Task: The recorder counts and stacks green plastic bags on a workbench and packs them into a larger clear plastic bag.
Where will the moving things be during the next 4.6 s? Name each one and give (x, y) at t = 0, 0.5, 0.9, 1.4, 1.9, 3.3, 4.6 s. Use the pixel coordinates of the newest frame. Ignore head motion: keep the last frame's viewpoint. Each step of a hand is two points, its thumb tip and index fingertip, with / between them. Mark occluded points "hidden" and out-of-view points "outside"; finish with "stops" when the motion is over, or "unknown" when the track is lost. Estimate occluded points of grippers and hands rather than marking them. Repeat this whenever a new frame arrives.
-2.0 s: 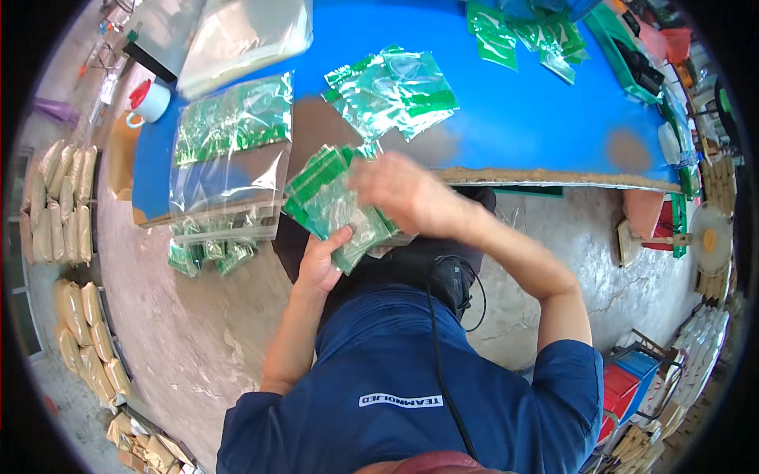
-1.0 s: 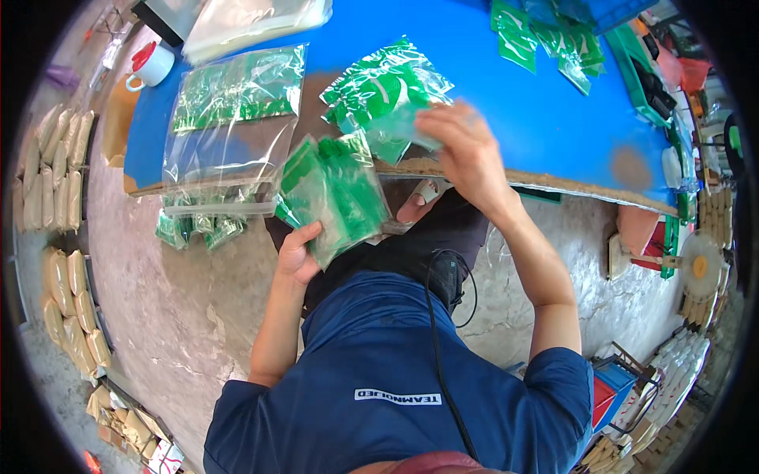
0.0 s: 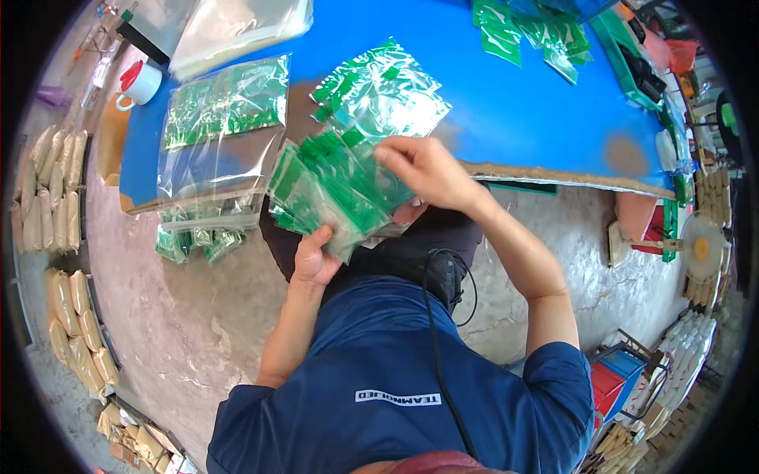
stack of green plastic bags: (336, 190) (335, 200) (326, 190) (317, 195) (327, 194) (362, 101) (348, 149)
left hand: (325, 230)/(335, 200) (324, 242)/(335, 209) (328, 224)/(324, 194) (310, 234)/(316, 207) (313, 236)/(327, 209) (373, 127)/(333, 66) (339, 195)/(352, 133)
right hand: (382, 157)/(380, 162) (392, 150)/(387, 121) (393, 139)/(388, 111) (388, 179)/(375, 145) (411, 160)/(410, 128) (375, 145)/(395, 83) (413, 133)/(349, 183)

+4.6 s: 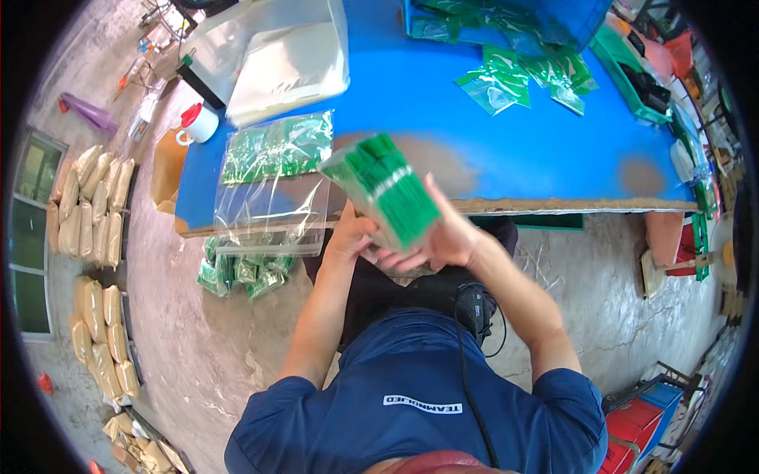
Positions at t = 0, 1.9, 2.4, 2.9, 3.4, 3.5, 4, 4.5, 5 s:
stack of green plastic bags: (382, 190) (406, 156) (406, 154) (397, 185) (424, 226) (415, 240) (395, 182) (432, 142) (377, 170)
large clear zip bag with green bags: (274, 180) (274, 180) (274, 180) (274, 180) (274, 180) (274, 180) (274, 180) (279, 182) (315, 168)
left hand: (374, 227)/(386, 177) (417, 185)/(385, 124) (417, 188)/(386, 125) (396, 219)/(392, 168) (355, 221)/(375, 179) (378, 237)/(376, 193) (271, 247)/(245, 216) (261, 217)/(262, 208) (355, 166)/(352, 160)
right hand: (435, 174)/(384, 220) (413, 192)/(432, 131) (415, 190)/(432, 136) (443, 188)/(436, 177) (443, 236)/(435, 199) (431, 254)/(437, 198) (407, 212)/(439, 145) (435, 164)/(474, 118) (377, 174)/(380, 159)

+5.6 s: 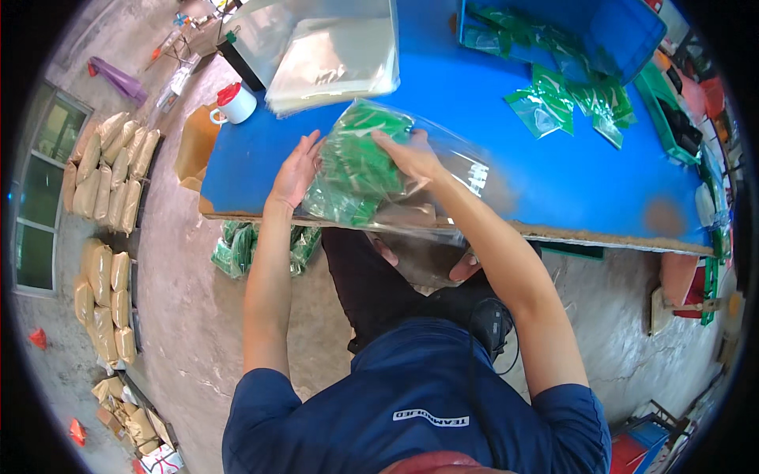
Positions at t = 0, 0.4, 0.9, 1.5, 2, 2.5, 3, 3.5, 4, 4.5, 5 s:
large clear zip bag with green bags: (391, 166) (391, 167) (397, 174) (396, 174) (397, 179) (382, 186) (354, 165) stops
large pile of loose green bags: (569, 97) (569, 97) (569, 97) (569, 97) (569, 97) (569, 97) (550, 101) (558, 109) (556, 103) (512, 123) (506, 127)
left hand: (298, 139)/(311, 132) (312, 146)/(325, 130) (349, 170)/(342, 133) (318, 205)/(324, 161) (324, 193)/(329, 155) (372, 178)/(381, 141) (486, 146)/(489, 101) (546, 134)/(534, 80) (521, 151)/(505, 102) (482, 137)/(464, 99) (490, 156)/(487, 115)
right hand: (371, 136)/(408, 139) (379, 150)/(403, 146) (370, 181)/(407, 144) (401, 164)/(400, 173) (376, 214)/(368, 215) (544, 138)/(543, 135) (598, 96)/(606, 103) (574, 96)/(569, 101) (567, 97)/(565, 94) (525, 91)/(539, 99) (542, 141)/(560, 134)

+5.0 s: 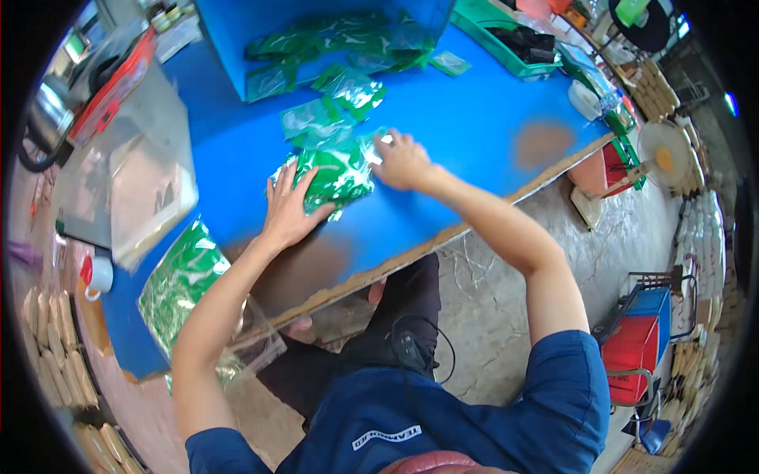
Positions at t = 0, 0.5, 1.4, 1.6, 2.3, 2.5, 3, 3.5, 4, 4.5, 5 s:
large clear zip bag with green bags: (199, 299) (199, 299) (199, 299) (199, 299) (199, 299) (199, 299) (199, 299) (199, 299) (199, 299) (199, 299) (190, 315)
large pile of loose green bags: (334, 160) (346, 155) (343, 140) (342, 124) (363, 127) (355, 136) (353, 122) (354, 124) (360, 144) (354, 150) (370, 146)
left hand: (325, 205)/(305, 165) (311, 91)/(292, 66) (317, 56)/(290, 35) (325, 78)/(307, 50) (284, 102)/(251, 109) (292, 94)/(261, 107) (309, 68)/(319, 78) (303, 61)/(323, 60) (373, 89)/(358, 75) (287, 238)/(249, 204) (191, 292)/(163, 275)
right hand: (379, 152)/(398, 131) (454, 81)/(459, 81) (333, 35)/(345, 25) (338, 54)/(350, 40) (458, 60)/(469, 64) (440, 37)/(444, 32) (354, 81)/(387, 60) (324, 73)/(348, 65) (364, 77)/(361, 59) (386, 101)/(397, 84) (322, 185)/(333, 139)

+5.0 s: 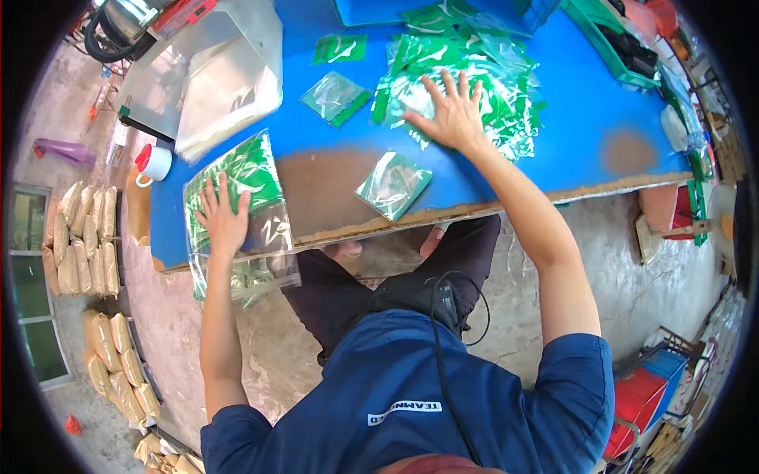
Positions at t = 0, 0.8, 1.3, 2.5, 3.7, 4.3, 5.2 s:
stack of green plastic bags: (394, 186) (326, 247) (314, 240) (309, 244) (322, 255) stops
left hand: (245, 194)/(220, 174) (311, 240)/(344, 238) (340, 243)/(345, 233) (332, 264)/(332, 246) (334, 267)/(335, 239) (325, 269)/(323, 243) (346, 261)/(347, 239)
right hand: (404, 117)/(423, 76) (377, 266)/(358, 260) (375, 207)/(361, 193) (329, 86)/(345, 51) (375, 226)/(373, 213) (367, 150)/(367, 110) (365, 203)/(365, 192)

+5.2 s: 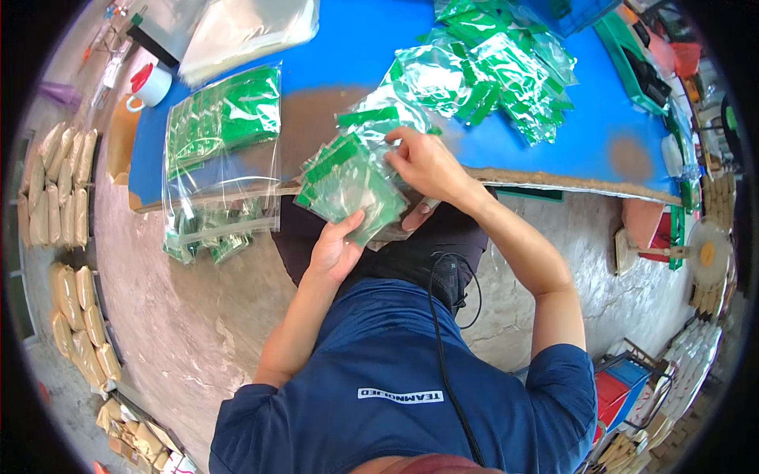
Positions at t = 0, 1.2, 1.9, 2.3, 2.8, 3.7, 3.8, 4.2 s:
stack of green plastic bags: (350, 190) (336, 185) (334, 177) (321, 207) (319, 186) (409, 224) (406, 212) (324, 194)
left hand: (359, 212)/(358, 190) (335, 216)/(336, 191) (325, 223)/(319, 197) (329, 237)/(317, 194) (325, 221)/(324, 195) (370, 247)/(380, 209) (373, 246)/(376, 225) (313, 228)/(333, 204)
right hand: (391, 152)/(391, 141) (411, 123)/(432, 88) (408, 148)/(407, 121) (409, 165)/(400, 162) (385, 140)/(393, 114) (415, 195)/(417, 191) (408, 142)/(411, 137) (395, 100)/(426, 68)

